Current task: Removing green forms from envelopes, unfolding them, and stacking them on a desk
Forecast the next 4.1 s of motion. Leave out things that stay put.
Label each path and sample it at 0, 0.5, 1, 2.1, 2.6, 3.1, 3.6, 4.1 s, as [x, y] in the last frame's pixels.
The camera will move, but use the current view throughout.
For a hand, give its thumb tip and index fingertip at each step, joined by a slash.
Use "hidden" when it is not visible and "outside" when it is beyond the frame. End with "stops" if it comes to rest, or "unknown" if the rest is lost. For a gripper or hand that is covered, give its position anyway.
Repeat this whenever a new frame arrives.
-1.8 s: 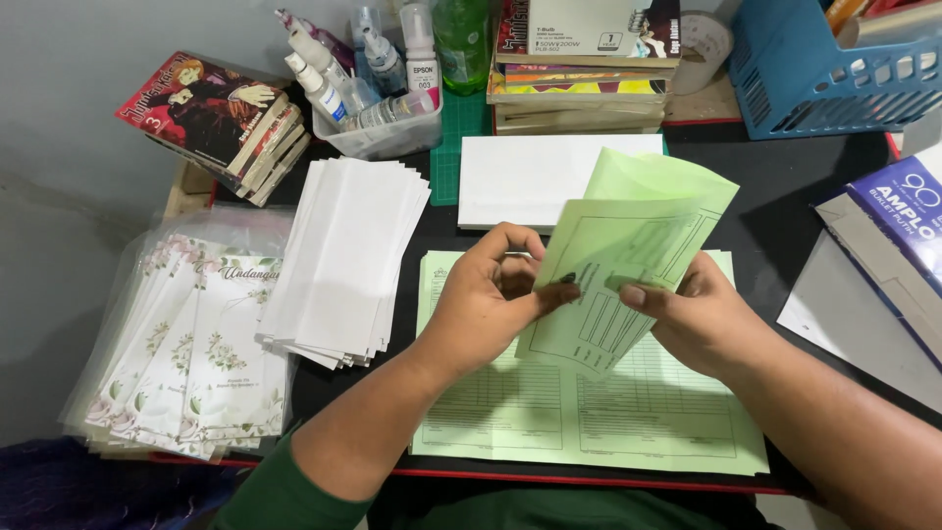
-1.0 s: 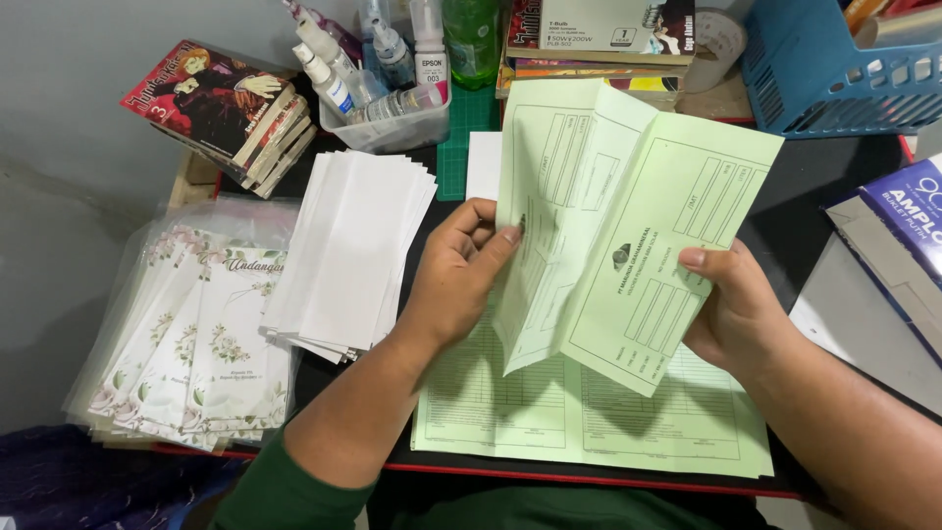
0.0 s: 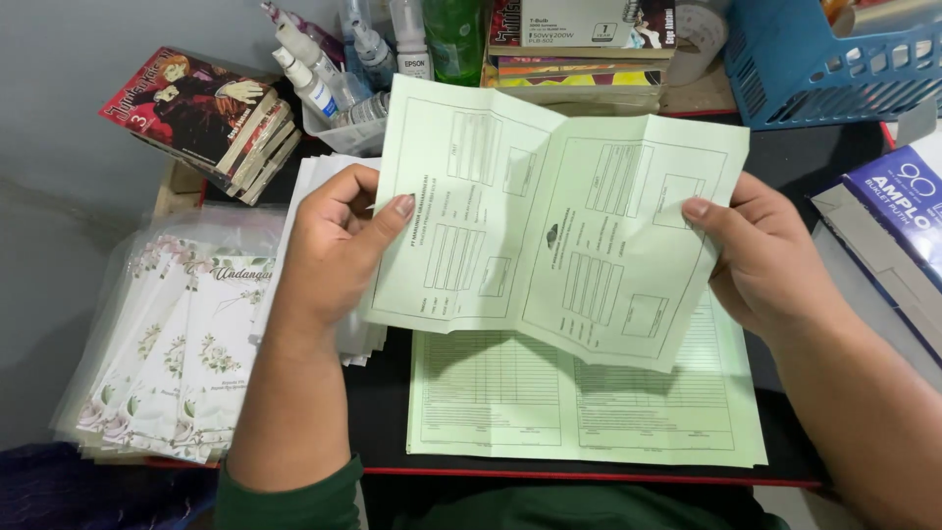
green printed form: [548, 224] [565, 234] [571, 359] stops
left hand: [407, 200]/[394, 208] [381, 243]/[369, 213] [428, 362]/[410, 342] [552, 414]/[574, 333] [548, 405]/[572, 332] [549, 383]/[568, 323] [563, 362]/[549, 246] [560, 368]/[552, 251]
right hand: [690, 206]/[676, 175] [735, 187]/[722, 164] [708, 327]/[707, 261] unknown

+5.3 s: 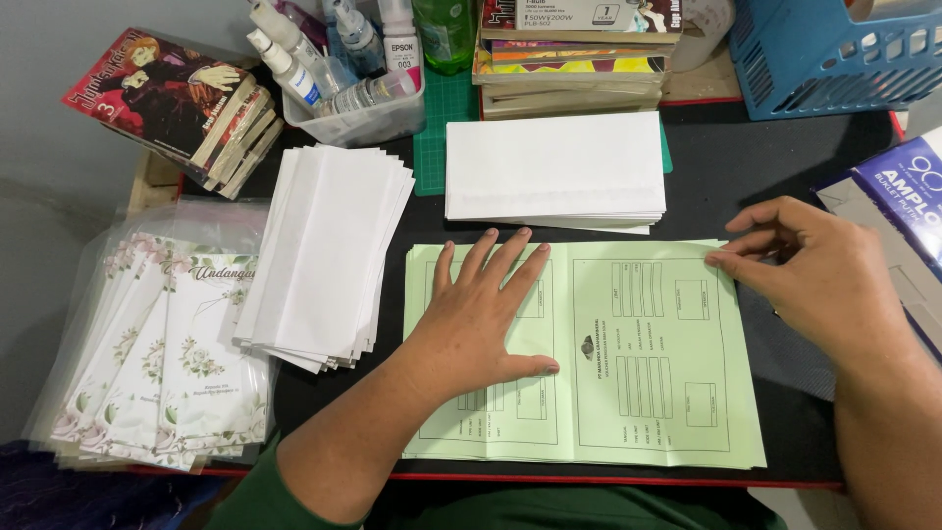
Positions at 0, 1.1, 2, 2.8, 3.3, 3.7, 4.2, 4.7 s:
left hand: [557, 369]/[542, 249] [558, 372]/[549, 254] [603, 450]/[600, 310] [550, 421]/[519, 282] [541, 442]/[507, 271] [556, 419]/[536, 276] [500, 433]/[481, 280] [506, 431]/[485, 271]
right hand: [714, 260]/[729, 236] [724, 255]/[706, 238] [602, 370]/[585, 292] [598, 401]/[610, 281] [603, 404]/[611, 268] [575, 402]/[581, 277] [625, 417]/[627, 280] [632, 424]/[623, 274]

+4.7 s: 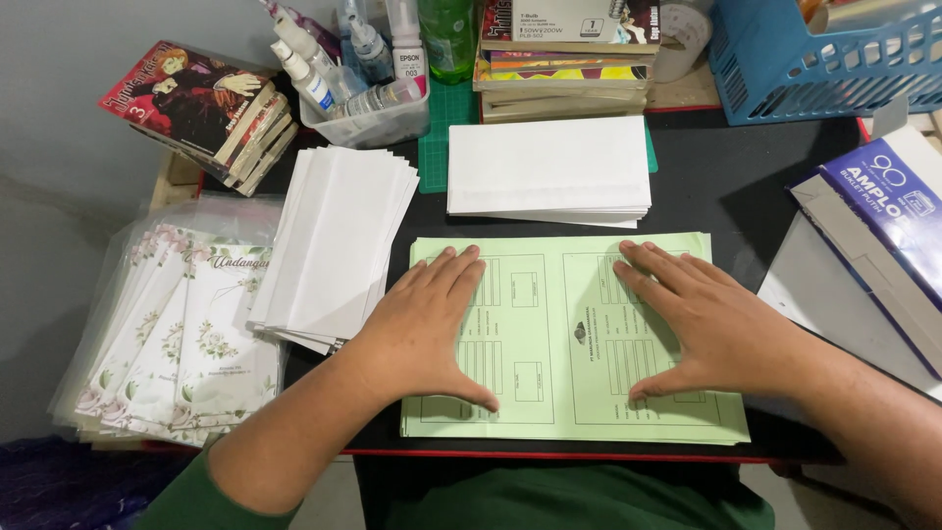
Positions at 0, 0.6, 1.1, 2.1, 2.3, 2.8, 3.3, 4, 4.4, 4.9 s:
white envelope: [548, 165] [548, 165] [548, 165] [575, 279] [584, 305] [599, 204] [617, 195] [632, 205] [625, 225] [339, 224]
green printed form: hidden hidden hidden hidden hidden hidden [540, 184] [557, 242] [592, 230] [656, 200]
left hand: [504, 408]/[484, 259] [534, 413]/[501, 275] [525, 245]/[514, 197] [525, 246]/[529, 256] [528, 250]/[531, 267] [537, 247]/[554, 240] [523, 222]/[527, 212] [521, 231]/[551, 216] [548, 244]/[566, 233] [318, 228]/[305, 195]
right hand: [623, 401]/[612, 260] [591, 387]/[604, 275] [612, 274]/[614, 222] [653, 226]/[611, 193] [625, 261]/[599, 213] [643, 242]/[653, 214] [655, 226]/[664, 190] [659, 223]/[644, 214] [633, 250]/[618, 226] [676, 214]/[664, 173]

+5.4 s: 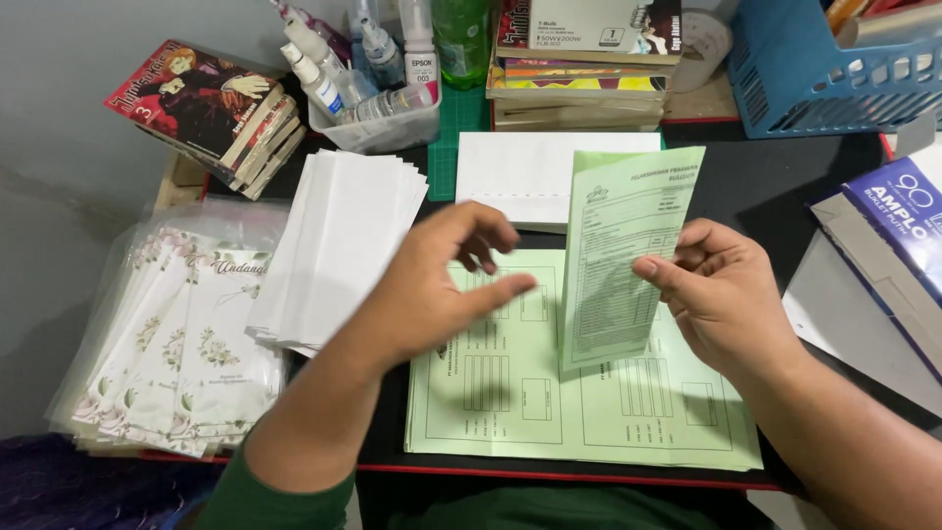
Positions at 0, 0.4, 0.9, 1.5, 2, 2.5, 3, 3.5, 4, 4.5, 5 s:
green printed form: [624, 258] [633, 286] [615, 242] [610, 234] [576, 202] [621, 177] [574, 352] [569, 347] [580, 354] stops
left hand: [524, 281]/[506, 246] [591, 291]/[591, 263] [511, 229]/[515, 194] [459, 195]/[461, 180] [439, 178]/[446, 170] [399, 170]/[398, 207] [438, 351]/[426, 309] [436, 346]/[421, 311] [586, 396]/[573, 328] [570, 428]/[564, 307] [534, 412]/[464, 271]
right hand: [644, 265]/[673, 251] [633, 286]/[618, 259] [672, 263]/[673, 235] [723, 255]/[668, 193] [707, 218]/[697, 223] [874, 166]/[863, 195] [718, 357]/[729, 301] [703, 359]/[741, 318] [598, 369]/[603, 311] [566, 418]/[566, 309] [619, 365]/[640, 273]

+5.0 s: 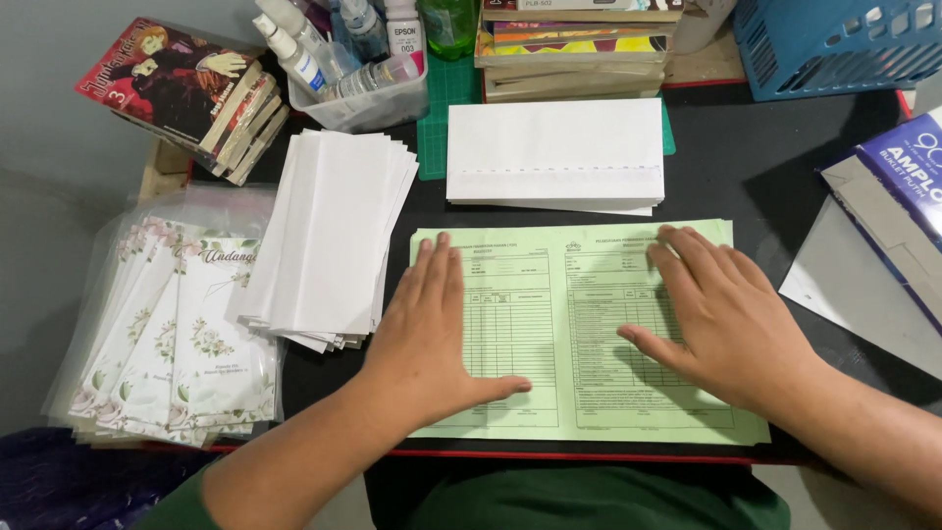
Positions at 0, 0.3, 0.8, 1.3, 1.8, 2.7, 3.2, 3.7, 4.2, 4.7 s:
white envelope: [555, 150] [555, 150] [555, 150] [555, 150] [555, 150] [558, 154] [588, 224] [597, 197] [607, 210] [618, 214]
left hand: [533, 389]/[457, 248] [592, 379]/[554, 251] [525, 349]/[463, 247] [571, 390]/[522, 263] [561, 420]/[526, 290] [498, 194]/[522, 185] [521, 191]/[528, 227] [511, 194]/[552, 197] [548, 224]/[566, 208] [564, 243]/[548, 201]
right hand: [619, 339]/[641, 244] [576, 337]/[579, 241] [668, 311]/[704, 214] [621, 362]/[649, 240] [599, 406]/[596, 292] [657, 201]/[655, 149] [730, 142]/[654, 150] [665, 213]/[658, 185] [660, 233]/[655, 201] [633, 265]/[621, 250]

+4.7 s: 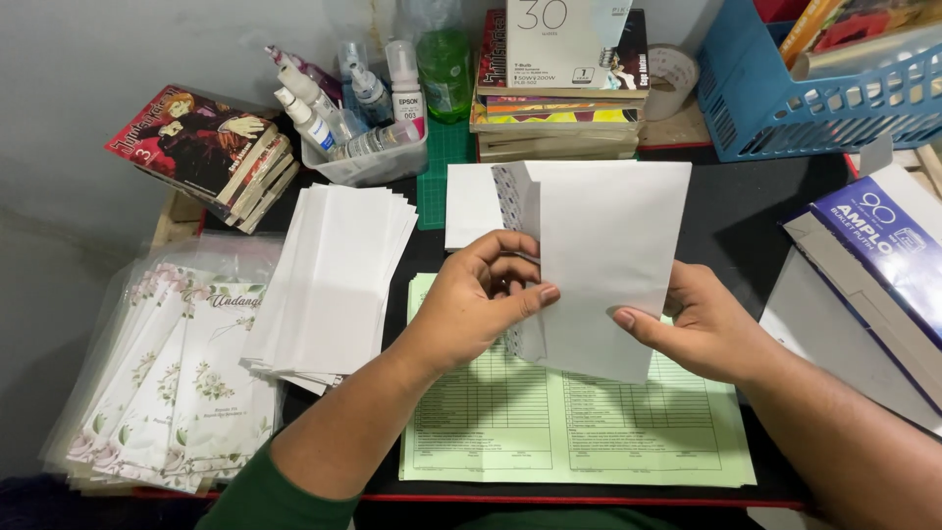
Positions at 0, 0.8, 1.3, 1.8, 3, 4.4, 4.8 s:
white envelope: [601, 268] [617, 247] [550, 214] [335, 259] [348, 277] stops
green printed form: hidden [547, 290] [586, 286] [639, 254] [611, 290] [600, 245] [591, 188]
left hand: [553, 293]/[537, 254] [512, 271]/[540, 271] [558, 276]/[554, 275] [318, 255]/[295, 194] [567, 303]/[566, 291] [479, 239]/[480, 236] [388, 185]/[378, 180]
right hand: [617, 313]/[605, 300] [645, 256]/[642, 218] [659, 265]/[582, 266] [664, 240]/[642, 218] [664, 284]/[586, 271] [717, 224]/[700, 232] [813, 160]/[808, 208]

